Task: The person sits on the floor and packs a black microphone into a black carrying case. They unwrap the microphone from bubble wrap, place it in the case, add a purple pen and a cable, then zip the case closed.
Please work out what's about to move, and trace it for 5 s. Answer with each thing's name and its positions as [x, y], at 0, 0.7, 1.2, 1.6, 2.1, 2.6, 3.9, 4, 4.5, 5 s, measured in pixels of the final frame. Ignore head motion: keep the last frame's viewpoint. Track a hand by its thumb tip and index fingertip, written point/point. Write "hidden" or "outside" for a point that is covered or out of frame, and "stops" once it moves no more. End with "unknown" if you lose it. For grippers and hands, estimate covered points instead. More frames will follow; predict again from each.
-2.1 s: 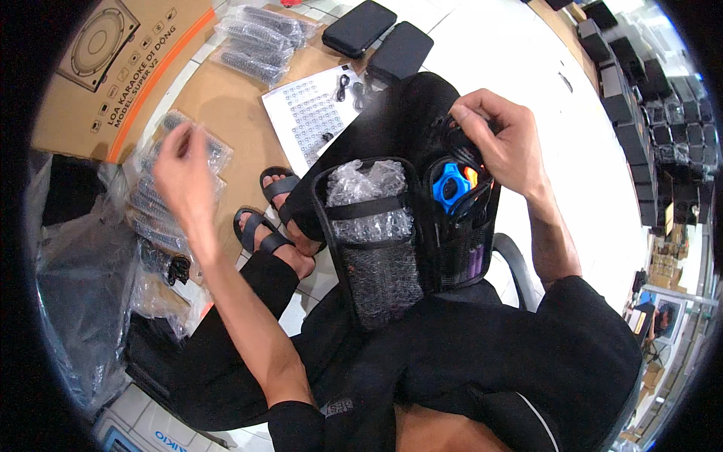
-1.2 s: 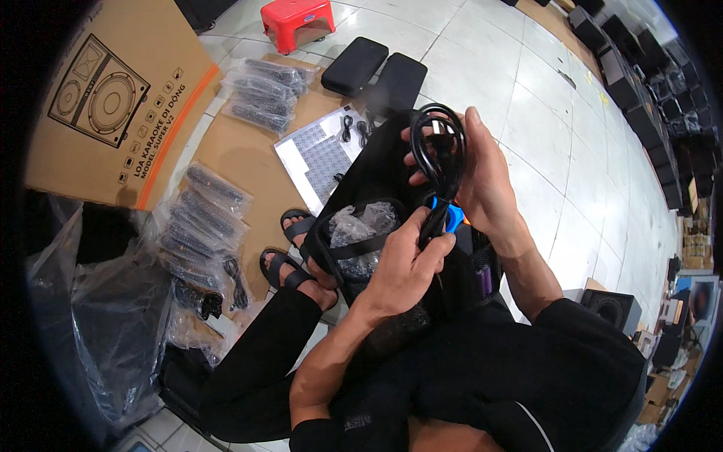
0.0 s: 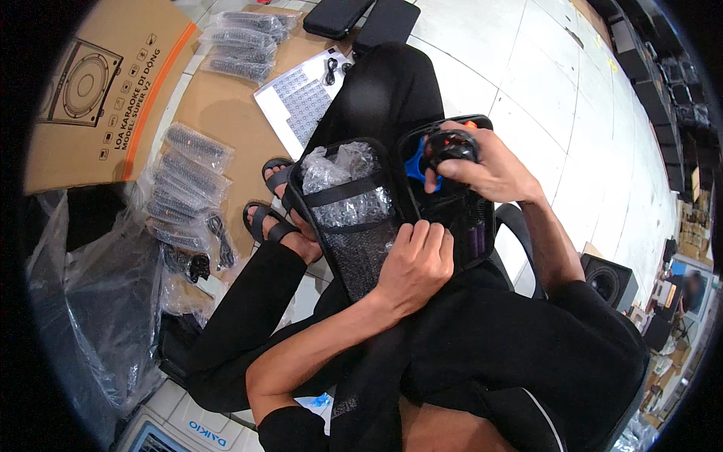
black zippered carrying case: [390, 212] [390, 208] [389, 209] [399, 216] [400, 217] [400, 217] [283, 240] [279, 239] [278, 245] [250, 273]
coiled black cable: [452, 149] [421, 196] [430, 195] [437, 191] [428, 202] [428, 200] hidden hidden hidden hidden
left hand: [439, 245]/[438, 234] [439, 243]/[436, 228] [441, 238]/[435, 228] [427, 200]/[416, 181] [414, 181]/[405, 163] [422, 161]/[413, 148] [274, 264]/[256, 266] [265, 273]/[258, 270] [264, 253]/[243, 268] [190, 307]/[198, 297]
right hand: [435, 169]/[428, 154] [419, 211]/[404, 178] [427, 208]/[436, 168] [442, 197]/[447, 179] [440, 215]/[439, 194] [433, 225]/[434, 184] [298, 309]/[267, 239] [300, 319]/[272, 249] [311, 282]/[277, 220] [316, 235]/[303, 231]

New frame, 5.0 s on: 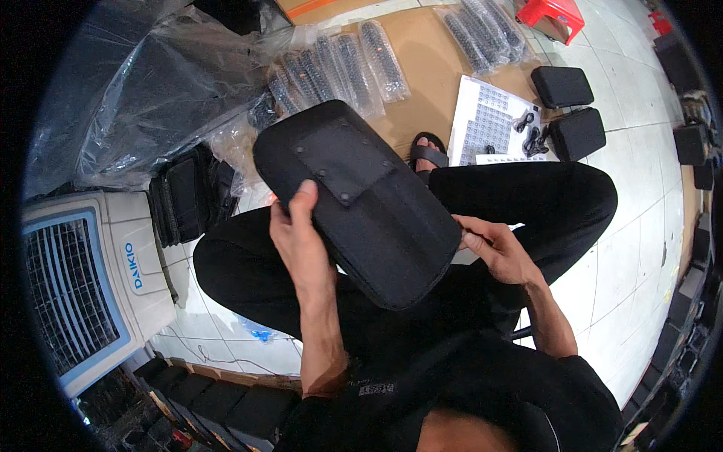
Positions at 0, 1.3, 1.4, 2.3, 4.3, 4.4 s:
black zippered carrying case: [359, 203] [341, 191] [328, 197] [346, 260] [505, 233] [505, 232]
left hand: [305, 184]/[302, 178] [371, 167]/[326, 187] [380, 172]/[333, 188] [415, 256]/[356, 173] [510, 258]/[509, 199] [513, 256]/[514, 197]
right hand: [463, 238]/[447, 222] [393, 209]/[395, 212] [399, 217]/[403, 218] [480, 234]/[475, 250] [511, 263]/[524, 263] [514, 263]/[527, 262]

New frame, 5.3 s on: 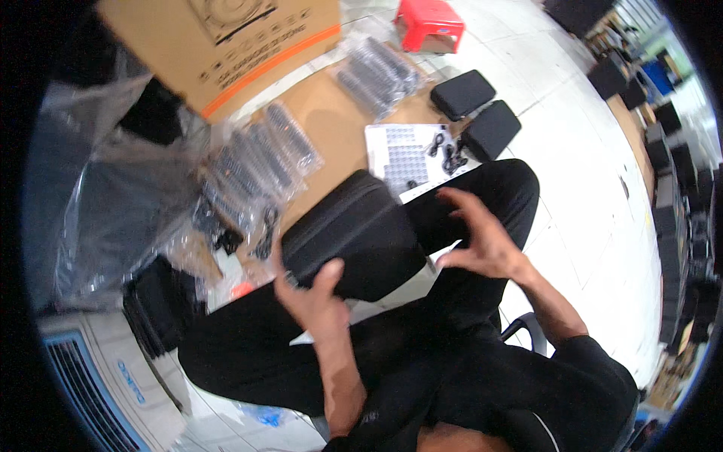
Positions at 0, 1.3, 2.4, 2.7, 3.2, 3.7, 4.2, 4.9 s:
black zippered carrying case: [352, 240] [480, 85] [457, 87] stops
bubble-wrapped black remote control: [293, 137] [293, 137] [293, 137] [293, 137] [291, 133] [279, 191] [242, 191] [255, 200]
left hand: [339, 263]/[287, 236] [151, 303]/[156, 296] [221, 338]/[209, 316] [231, 327]/[229, 309] [235, 347]/[233, 311] [310, 207]/[295, 178] [250, 189]/[252, 185] [201, 163]/[203, 149]
right hand: [436, 271]/[442, 199] [486, 85]/[475, 95] [420, 163]/[423, 167] [373, 174]/[381, 173] [316, 159]/[326, 155] [275, 143]/[285, 157] [312, 226]/[308, 217] [325, 248]/[313, 225]

